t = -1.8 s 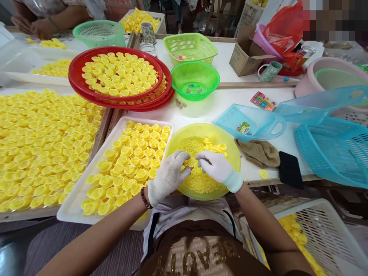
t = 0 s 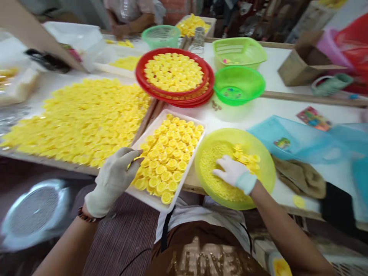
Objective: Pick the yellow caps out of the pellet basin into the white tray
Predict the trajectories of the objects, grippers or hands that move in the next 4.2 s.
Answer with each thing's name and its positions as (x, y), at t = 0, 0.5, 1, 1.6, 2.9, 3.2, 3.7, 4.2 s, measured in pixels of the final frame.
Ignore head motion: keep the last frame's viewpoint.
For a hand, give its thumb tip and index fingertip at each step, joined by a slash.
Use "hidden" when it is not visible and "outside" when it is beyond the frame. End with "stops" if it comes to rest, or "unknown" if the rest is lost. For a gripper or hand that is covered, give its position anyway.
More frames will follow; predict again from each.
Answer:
yellow plastic cap: hidden hidden hidden hidden (230, 163) (227, 165) (229, 165) (183, 174)
left hand: (143, 159)/(146, 154) (238, 149)/(239, 150) (236, 148)/(239, 150) (240, 152)/(243, 153) (226, 167)/(227, 162) (226, 170)/(228, 164) (228, 171)/(230, 163) (182, 178)/(181, 170)
right hand: (216, 170)/(218, 171) (219, 176)/(222, 179) (227, 174)/(222, 175) (226, 172)/(224, 174) (234, 164)/(230, 159) (239, 162)/(234, 161) (242, 162)/(236, 161) (218, 179)/(223, 182)

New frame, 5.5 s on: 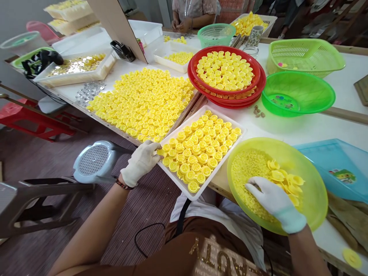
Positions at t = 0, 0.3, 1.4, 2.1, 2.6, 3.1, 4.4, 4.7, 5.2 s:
yellow plastic cap: hidden hidden (272, 159) (264, 167) (240, 153) (215, 139) (190, 131) hidden hidden
left hand: (160, 155)/(161, 150) (163, 153)/(164, 149) (279, 163)/(280, 155) (257, 169)/(270, 161) (257, 176)/(261, 174) (209, 135)/(214, 131) (191, 133)/(187, 133) (195, 121)/(194, 125) (302, 169)/(300, 162)
right hand: (247, 185)/(247, 189) (247, 185)/(248, 189) (253, 189)/(248, 188) (281, 176)/(274, 174) (260, 174)/(257, 175) (260, 181)/(257, 178) (255, 180)/(252, 178) (255, 179)/(252, 177) (249, 177)/(250, 181)

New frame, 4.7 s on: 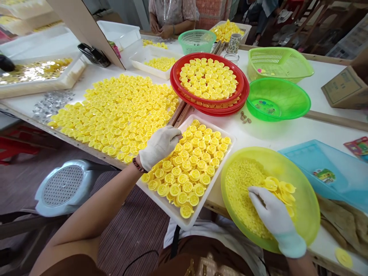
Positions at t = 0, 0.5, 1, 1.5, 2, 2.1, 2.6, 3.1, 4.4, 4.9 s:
yellow plastic cap: hidden hidden (280, 167) (252, 174) (260, 182) (261, 183) (265, 181) (248, 176) (201, 136) hidden
left hand: (183, 137)/(182, 141) (296, 182)/(293, 173) (284, 163)/(278, 158) (257, 172)/(251, 169) (263, 179)/(259, 181) (263, 178)/(257, 181) (265, 183)/(261, 178) (246, 181)/(249, 172) (203, 142)/(205, 135) (188, 139)/(191, 140)
right hand: (252, 195)/(248, 190) (245, 192)/(246, 196) (248, 192)/(247, 190) (250, 201)/(245, 197) (273, 188)/(268, 181) (277, 189)/(271, 186) (273, 186)/(267, 187) (253, 202)/(251, 206) (260, 196)/(254, 191) (255, 196)/(249, 191)

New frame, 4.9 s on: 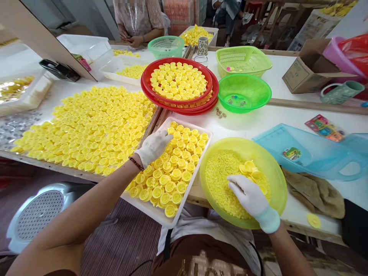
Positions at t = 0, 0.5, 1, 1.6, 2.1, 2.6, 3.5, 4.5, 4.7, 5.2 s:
yellow plastic cap: hidden hidden hidden hidden hidden (220, 163) (228, 173) (218, 181) (184, 183) hidden
left hand: (164, 141)/(168, 142) (164, 141)/(168, 141) (164, 141)/(169, 140) (186, 139)/(189, 137) (247, 165)/(247, 162) (219, 168)/(221, 160) (225, 176)/(229, 171) (218, 189)/(223, 180) (183, 188)/(185, 178) (147, 164)/(153, 160)
right hand: (230, 184)/(226, 181) (230, 184)/(226, 181) (230, 184)/(225, 181) (227, 183)/(222, 181) (226, 184)/(224, 184) (219, 186)/(223, 181) (235, 178)/(235, 173) (238, 178)/(235, 174) (232, 183)/(229, 178) (229, 185)/(227, 180)

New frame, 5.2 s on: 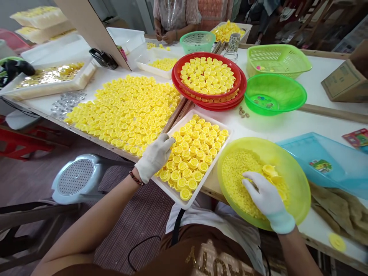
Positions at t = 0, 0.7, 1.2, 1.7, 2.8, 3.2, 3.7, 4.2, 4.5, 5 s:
yellow plastic cap: hidden hidden hidden (280, 182) (255, 171) (249, 166) (238, 175) (231, 171) (238, 169) (247, 171)
left hand: (169, 147)/(175, 145) (167, 145)/(176, 148) (169, 146)/(175, 149) (176, 146)/(180, 149) (249, 173)/(250, 170) (250, 172)/(255, 160) (240, 181)/(243, 174) (230, 176)/(232, 170) (237, 173)/(242, 168) (244, 175)/(246, 168)
right hand: (244, 181)/(242, 177) (244, 182)/(241, 178) (244, 182)/(242, 178) (274, 181)/(274, 175) (251, 177)/(259, 172) (251, 172)/(251, 164) (243, 178)/(243, 167) (231, 183)/(235, 180) (251, 182)/(245, 181) (266, 175)/(259, 175)

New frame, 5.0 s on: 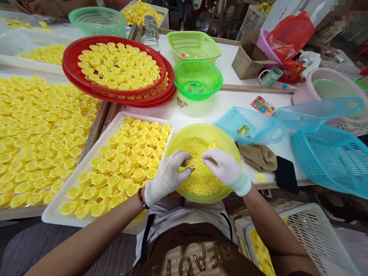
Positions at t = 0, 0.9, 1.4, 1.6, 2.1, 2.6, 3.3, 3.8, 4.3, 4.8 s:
yellow plastic cap: (191, 163) (189, 164) (188, 168) (189, 167) (180, 167) (104, 148) hidden hidden hidden hidden
left hand: (191, 167)/(191, 160) (190, 169)/(188, 162) (189, 172)/(189, 167) (190, 172)/(189, 167) (181, 173)/(183, 164) (104, 153)/(103, 145) (125, 155)/(130, 152) (124, 154)/(127, 155) (123, 155)/(129, 155) (190, 148)/(192, 147)
right hand: (206, 160)/(202, 162) (197, 166)/(195, 166) (195, 164)/(189, 165) (197, 161)/(190, 159) (199, 167)/(197, 165) (200, 174)/(199, 173) (200, 174)/(199, 174) (200, 174)/(199, 174) (200, 174)/(199, 173) (193, 173)/(196, 174)

